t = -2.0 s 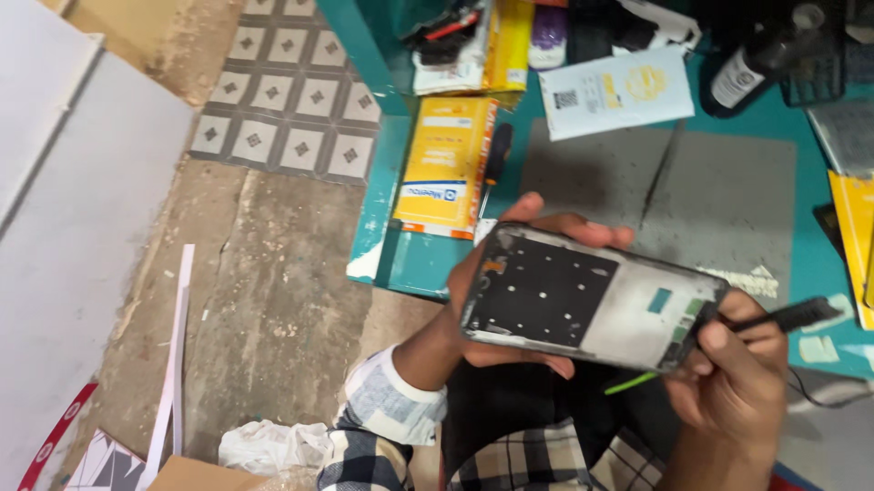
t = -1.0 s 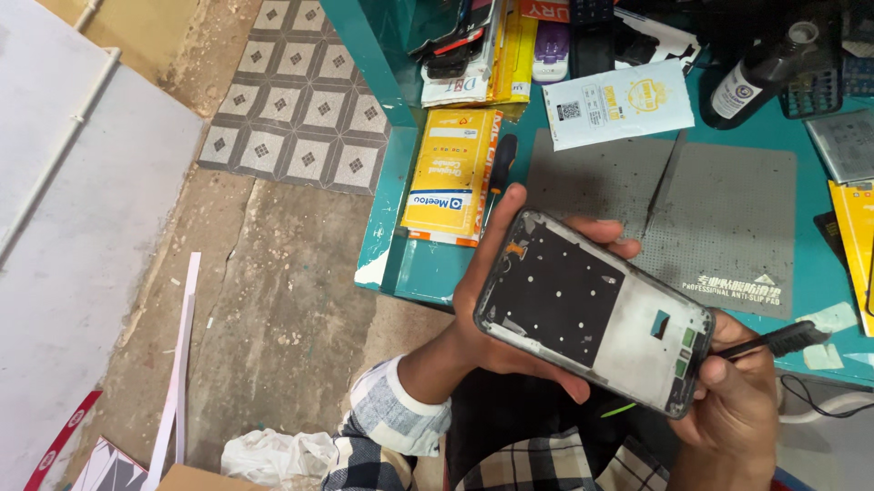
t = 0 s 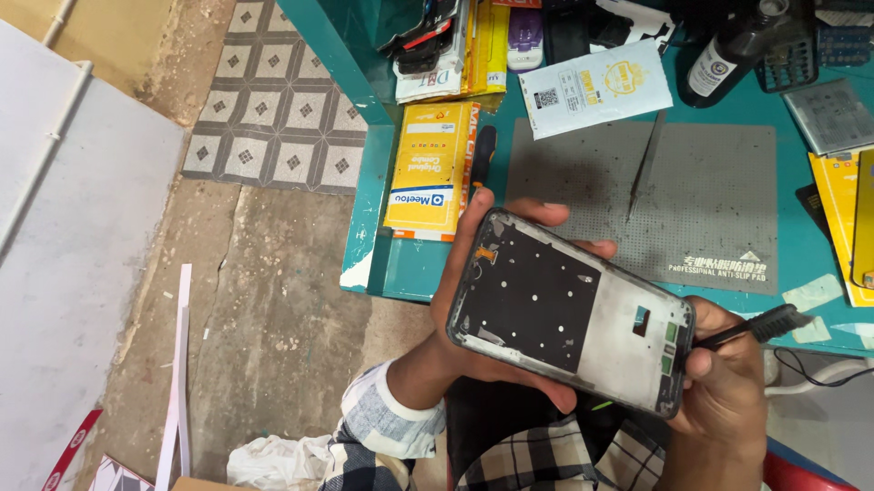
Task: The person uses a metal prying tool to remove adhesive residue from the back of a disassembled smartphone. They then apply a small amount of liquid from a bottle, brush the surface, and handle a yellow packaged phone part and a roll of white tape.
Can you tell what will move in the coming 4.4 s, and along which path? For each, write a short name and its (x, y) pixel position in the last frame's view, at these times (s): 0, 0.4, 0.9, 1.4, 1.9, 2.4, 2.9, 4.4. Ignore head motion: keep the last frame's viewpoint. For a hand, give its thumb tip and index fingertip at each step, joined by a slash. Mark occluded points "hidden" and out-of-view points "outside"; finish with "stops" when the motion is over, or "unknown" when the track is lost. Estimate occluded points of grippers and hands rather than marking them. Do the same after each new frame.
disassembled smartphone body: (569, 312) (567, 312) (565, 312) (566, 306) (603, 272) (602, 238) (547, 212) (596, 153)
green and black brush: (721, 337) (719, 339) (715, 346) (716, 349) (754, 325) (701, 312) (596, 324) (771, 148)
left hand: (566, 416)/(482, 198) (561, 416)/(480, 197) (550, 412)/(491, 191) (537, 393)/(493, 176) (516, 258)/(546, 214) (536, 198)/(562, 171) (486, 197)/(500, 184) (551, 153)/(538, 116)
right hand: (703, 355)/(665, 333) (700, 359)/(662, 336) (697, 364)/(664, 349) (691, 366)/(667, 344) (698, 301)/(706, 296) (676, 278)/(675, 297) (580, 284)/(569, 282) outside

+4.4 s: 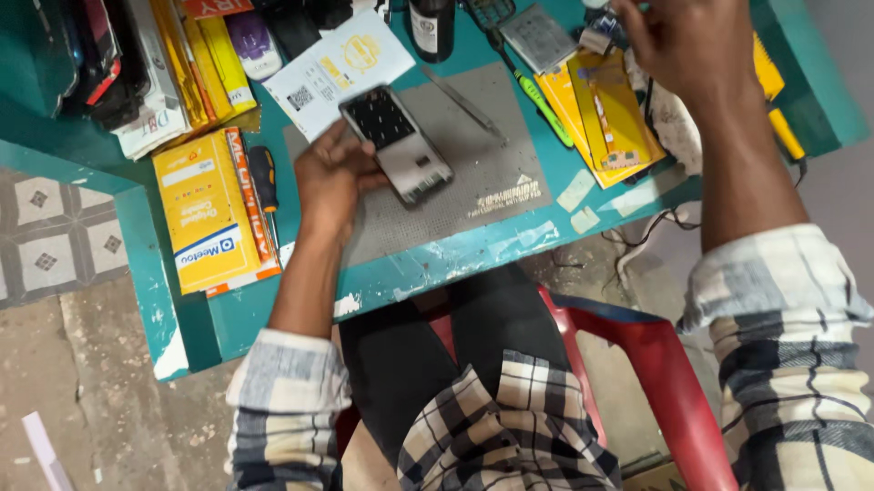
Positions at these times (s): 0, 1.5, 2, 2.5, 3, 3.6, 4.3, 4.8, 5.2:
disassembled smartphone body: (396, 143) (404, 121) stops
yellow-backed replacement phone screen: (610, 112) (563, 178) (653, 183) (734, 194) (620, 186) (388, 212) (369, 229) (393, 305) (353, 274)
yellow Meetou packet: (574, 120) (574, 120) (574, 120) (594, 113) (428, 205) (326, 197) stops
left hand: (370, 151)/(348, 118) (414, 257)/(390, 223) (546, 189)/(565, 162) (602, 190)/(603, 165) (481, 292)/(471, 267) (440, 312)/(439, 290) (354, 287)/(422, 233) (332, 355)/(410, 246) (315, 343)/(379, 240)
right hand: (639, 7)/(650, 8) (562, 239)/(639, 196) (637, 242)/(720, 222) (696, 265)/(800, 253) (613, 273)/(705, 235) (418, 265)/(450, 208) (390, 300)/(440, 263) (401, 332)/(432, 265) (407, 315)/(397, 285)

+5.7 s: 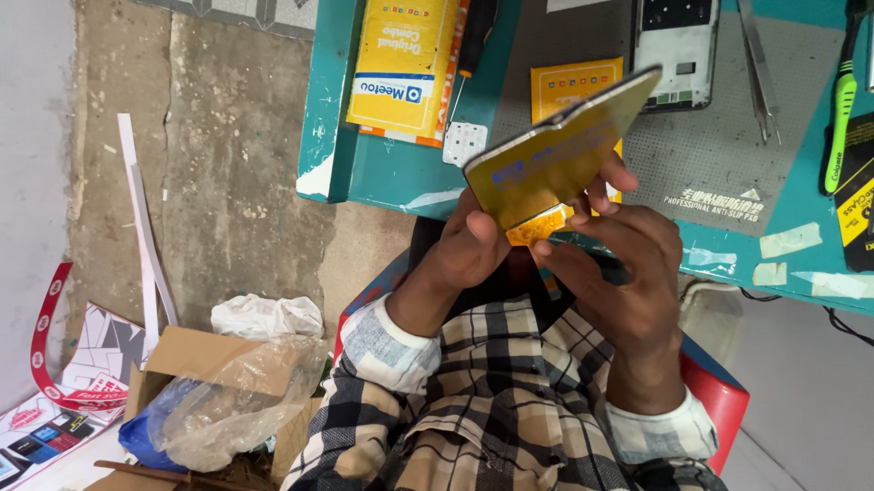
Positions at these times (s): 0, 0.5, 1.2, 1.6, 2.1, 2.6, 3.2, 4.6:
yellow-backed replacement phone screen: (557, 153) (559, 136) (544, 105) (550, 109) (546, 95) (540, 91) (543, 97) (512, 123)
left hand: (473, 225)/(591, 162) (468, 205)/(597, 148) (461, 143)/(594, 140) (466, 148)/(600, 147) (472, 124)/(590, 132) (487, 109)/(580, 103) (495, 115)/(575, 110) (480, 150)/(547, 149)
right hand: (542, 255)/(539, 251) (551, 249)/(551, 250) (561, 234)/(580, 229) (557, 223)/(593, 220) (555, 213)/(584, 205) (539, 224)/(552, 215) (552, 254)/(578, 253) (840, 207)/(841, 176)

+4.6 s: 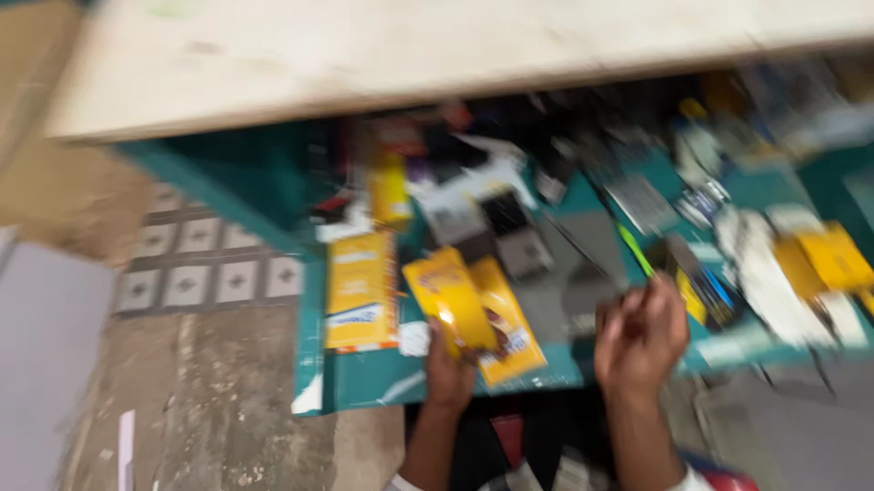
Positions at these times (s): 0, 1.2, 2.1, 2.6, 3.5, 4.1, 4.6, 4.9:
yellow-backed replacement phone screen: (449, 300) (457, 313) (438, 315) (453, 324) (465, 324) (469, 313) (459, 301) (466, 301)
left hand: (432, 322)/(480, 312) (440, 318)/(491, 303) (416, 323)/(482, 323) (434, 328)/(490, 316) (434, 329)/(492, 316) (442, 312)/(499, 318) (472, 330)/(440, 319) (466, 333)/(437, 318)
right hand: (660, 303)/(650, 286) (553, 373)/(568, 291) (605, 228)/(618, 202) (591, 200)/(594, 182) (529, 339)/(530, 308) (522, 367)/(521, 309) (487, 369)/(490, 325) (484, 371)/(485, 325)

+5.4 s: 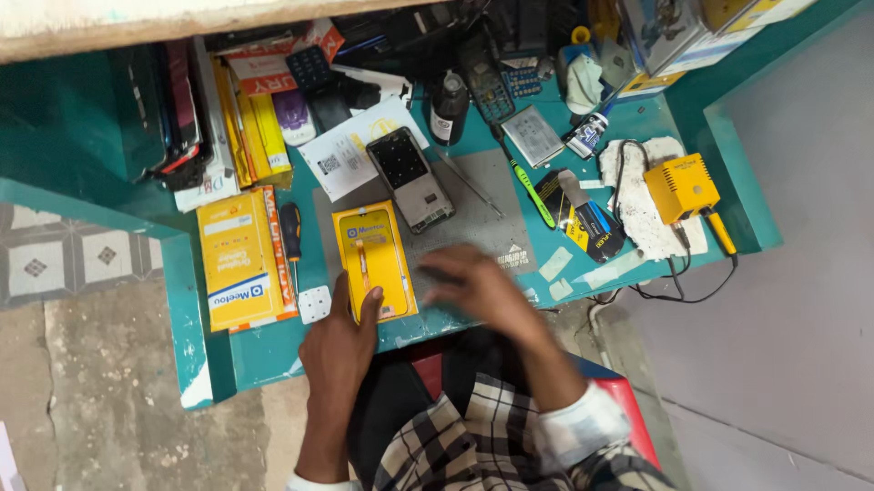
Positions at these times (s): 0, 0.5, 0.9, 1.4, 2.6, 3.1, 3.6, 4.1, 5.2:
yellow-backed replacement phone screen: (373, 265) (368, 248) (368, 248) (368, 248) (368, 248) (368, 248) (365, 238) (370, 236) (371, 227)
roll of white tape: hidden hidden (577, 96) hidden (493, 207) (486, 207) (494, 207) stops
left hand: (375, 292)/(341, 273) (356, 299)/(338, 288) (350, 298)/(337, 288) (347, 296)/(342, 283) (386, 305)/(374, 277) (389, 293)/(384, 268) (389, 291)/(376, 256) (393, 288)/(375, 253) (396, 278)/(364, 251)
right hand: (428, 298)/(422, 253) (582, 94)/(594, 95) (590, 94)/(583, 84) (610, 105)/(610, 97) (495, 233)/(480, 218) (491, 231)/(472, 215) (406, 295)/(412, 256) (406, 289)/(424, 249) (413, 273)/(419, 249)

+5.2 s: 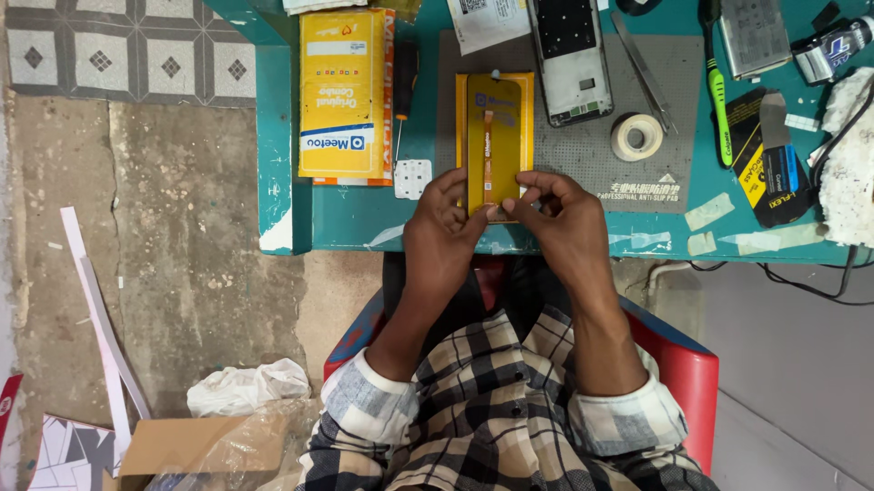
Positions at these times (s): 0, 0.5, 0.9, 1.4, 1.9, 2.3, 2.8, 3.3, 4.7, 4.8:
yellow-backed replacement phone screen: (494, 145) (476, 173) (363, 346) outside outside outside outside outside outside outside
left hand: (491, 209)/(459, 167) (486, 245)/(468, 215) (455, 373)/(422, 325) (314, 430)/(339, 402) (318, 430)/(329, 415) (301, 421)/(326, 419) (304, 429)/(318, 418) (305, 437)/(314, 424) (321, 425)/(334, 413) (328, 426)/(342, 414)
right hand: (509, 206)/(520, 180) (523, 266)/(530, 224) (467, 293)/(457, 274) (326, 424)/(329, 411) (337, 389)/(339, 389) (325, 404)/(334, 406) (334, 391)/(340, 389) (338, 393)/(338, 387) (454, 295)/(450, 289) (369, 403)/(363, 392)

